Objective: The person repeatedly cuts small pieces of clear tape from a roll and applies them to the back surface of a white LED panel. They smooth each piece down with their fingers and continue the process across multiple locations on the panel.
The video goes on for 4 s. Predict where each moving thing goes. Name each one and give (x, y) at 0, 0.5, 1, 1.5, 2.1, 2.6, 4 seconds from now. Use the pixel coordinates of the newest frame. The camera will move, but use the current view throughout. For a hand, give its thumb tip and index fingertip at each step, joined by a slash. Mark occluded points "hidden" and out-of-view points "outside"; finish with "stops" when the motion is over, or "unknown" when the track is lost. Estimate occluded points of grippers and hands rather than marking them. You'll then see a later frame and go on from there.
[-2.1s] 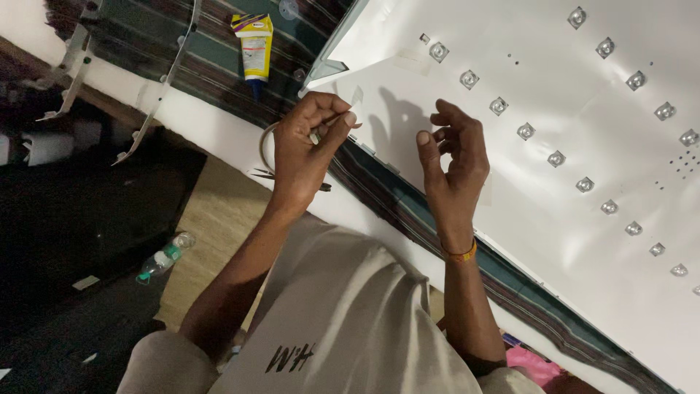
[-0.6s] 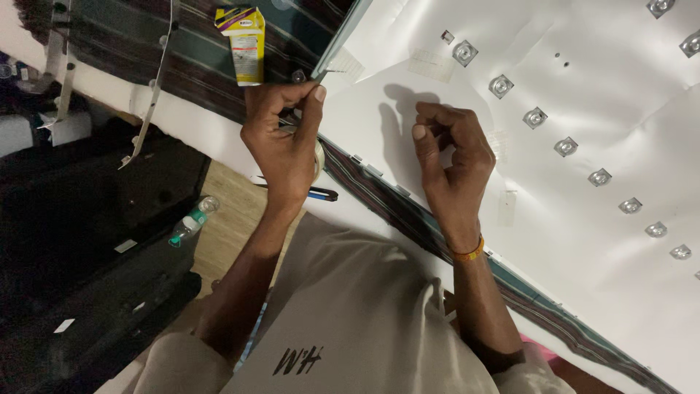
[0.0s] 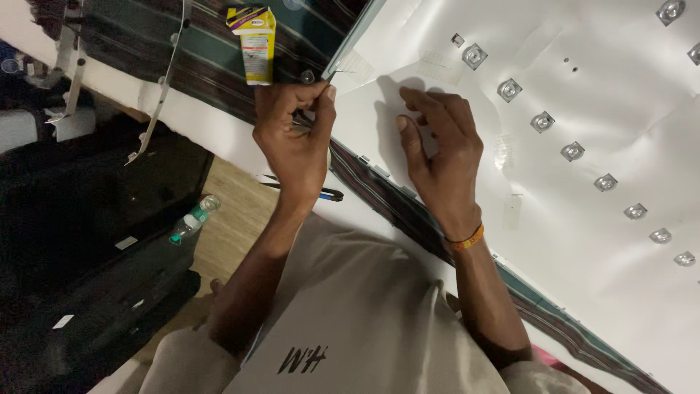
left hand: (333, 89)/(325, 89) (334, 91)/(326, 92) (334, 91)/(322, 95) (334, 91)/(322, 95) (331, 94)/(322, 94) (335, 79)/(315, 72) (430, 165)/(443, 95)
right hand: (403, 120)/(407, 95) (399, 116)/(399, 91) (352, 129)/(359, 79) (343, 116)/(353, 66) (364, 93)/(365, 56) (416, 101)/(415, 80) (583, 252)/(589, 230)

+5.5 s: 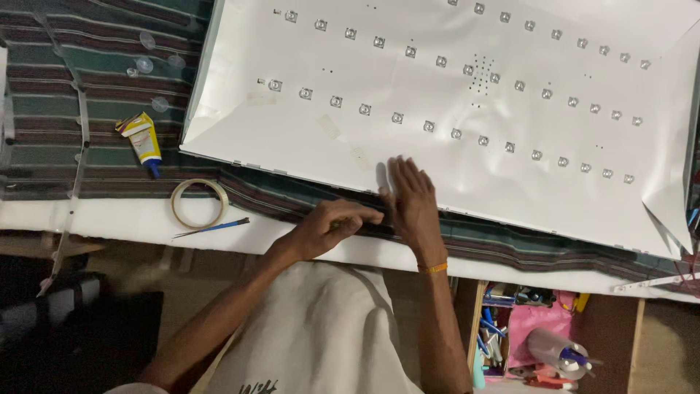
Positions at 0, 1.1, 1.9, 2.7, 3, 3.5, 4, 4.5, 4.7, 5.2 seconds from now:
left hand: (361, 226)/(376, 216) (367, 192)/(364, 183) (358, 197)/(369, 188) (361, 195)/(364, 188) (358, 199)/(358, 192) (361, 199)/(363, 183) (360, 195)/(359, 182) (360, 191)/(358, 181) (359, 190)/(358, 181) (363, 198)/(365, 186)
right hand: (385, 189)/(388, 168) (450, 204)/(448, 194) (377, 199)/(379, 192) (373, 203)/(382, 186) (379, 201)/(383, 180) (379, 199)/(383, 180) (378, 196)/(373, 180) (375, 194)/(376, 185) (376, 193)/(377, 187) (377, 196)/(380, 190)

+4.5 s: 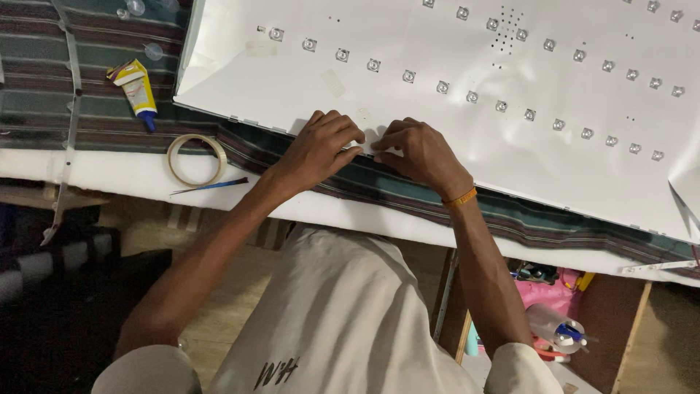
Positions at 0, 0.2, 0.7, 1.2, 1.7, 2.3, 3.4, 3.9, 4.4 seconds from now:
white LED panel: (481, 60) (481, 60) (481, 60) (481, 60) (481, 60) (481, 60) (481, 60) (492, 65) (494, 48)
left hand: (360, 153)/(359, 142) (359, 152)/(359, 143) (364, 162)/(366, 148) (362, 161)/(369, 150) (366, 141)/(373, 121) (368, 181)/(377, 135) (442, 185)/(443, 166) (461, 197)/(465, 180) (421, 192)/(421, 177)
right hand: (377, 158)/(378, 148) (378, 156)/(379, 150) (379, 159)/(382, 153) (384, 169)/(379, 155) (432, 163)/(433, 155) (440, 199)/(440, 192) (618, 238)/(620, 232) (687, 214)/(699, 215) (680, 227)/(689, 212)

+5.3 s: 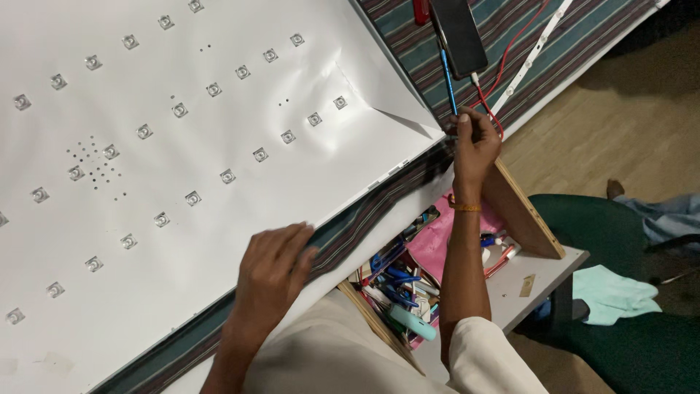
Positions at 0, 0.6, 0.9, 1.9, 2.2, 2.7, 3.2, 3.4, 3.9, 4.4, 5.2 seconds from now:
left hand: (312, 252)/(309, 229) (385, 194)/(384, 180) (377, 190)/(376, 176) (415, 146)/(411, 136) (431, 138)/(418, 117) (419, 151)/(413, 138) (415, 146)/(410, 139) (405, 140)/(401, 137) (400, 136)/(393, 135) (379, 119)/(370, 124) (363, 111)/(355, 119)
right hand: (463, 114)/(460, 109) (447, 133)/(445, 131) (448, 127)/(449, 129) (427, 65)/(441, 67) (411, 64)/(427, 61) (418, 99)/(417, 84) (420, 100)/(423, 85) (419, 101)/(422, 86) (409, 117)/(404, 97) (416, 116)/(403, 106) (401, 109)/(393, 102)

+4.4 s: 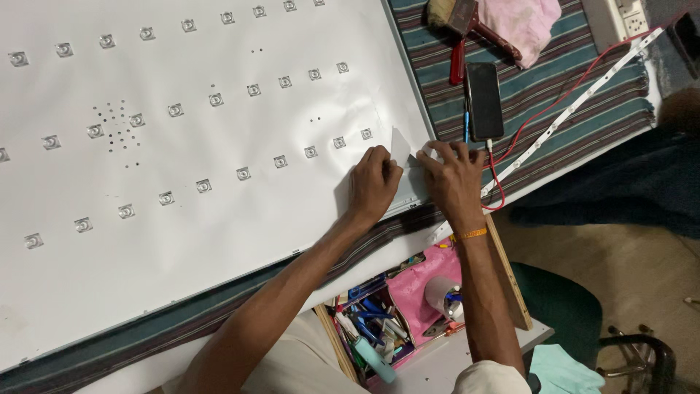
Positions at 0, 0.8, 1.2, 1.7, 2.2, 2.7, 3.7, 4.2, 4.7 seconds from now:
white LED panel: (142, 129) (142, 129) (142, 129) (142, 129) (142, 129) (142, 129) (142, 129) (111, 119) (124, 126)
left hand: (396, 161)/(386, 164) (385, 151)/(376, 156) (383, 149)/(375, 157) (408, 235)/(407, 209) (334, 236)/(335, 213) (219, 254)/(219, 241) (201, 269)/(194, 258) (181, 273)/(172, 264) (110, 298)/(106, 283)
right hand: (429, 167)/(420, 155) (417, 157)/(411, 149) (415, 165)/(403, 148) (484, 157)/(482, 147) (475, 155)/(470, 149) (372, 16)/(376, 5) outside outside (383, 15)/(381, 8)

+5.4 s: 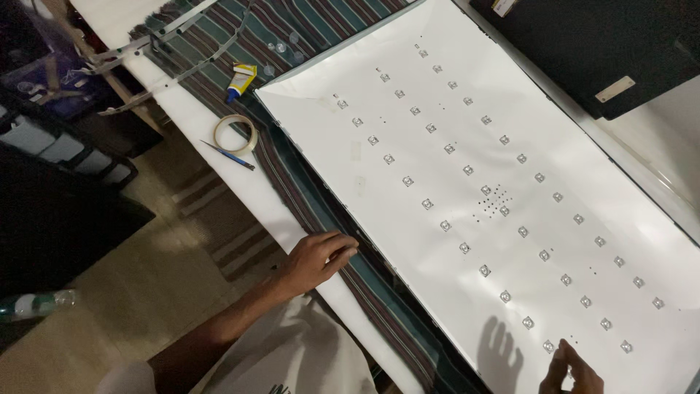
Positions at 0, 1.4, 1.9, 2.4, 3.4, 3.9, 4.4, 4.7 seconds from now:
roll of clear tape: (235, 135) (235, 135) (235, 135) (235, 135) (232, 231) (236, 260) (240, 270) (212, 277)
blue-handled thread snips: (230, 155) (230, 155) (225, 155) (270, 198) (246, 254) (252, 278) (263, 294) (227, 291)
left hand: (352, 253)/(354, 246) (207, 122)/(210, 116) (160, 118)/(165, 111) (201, 137)/(192, 116) (213, 205)/(215, 191) (223, 231)/(224, 222) (237, 231)/(235, 228) (218, 236)/(219, 231)
right hand: (561, 345)/(560, 345) (252, 238)/(255, 232) (212, 161)/(215, 141) (246, 201)/(258, 191) (209, 247)/(220, 252) (217, 266)/(226, 272) (231, 280)/(234, 288) (185, 284)/(214, 284)

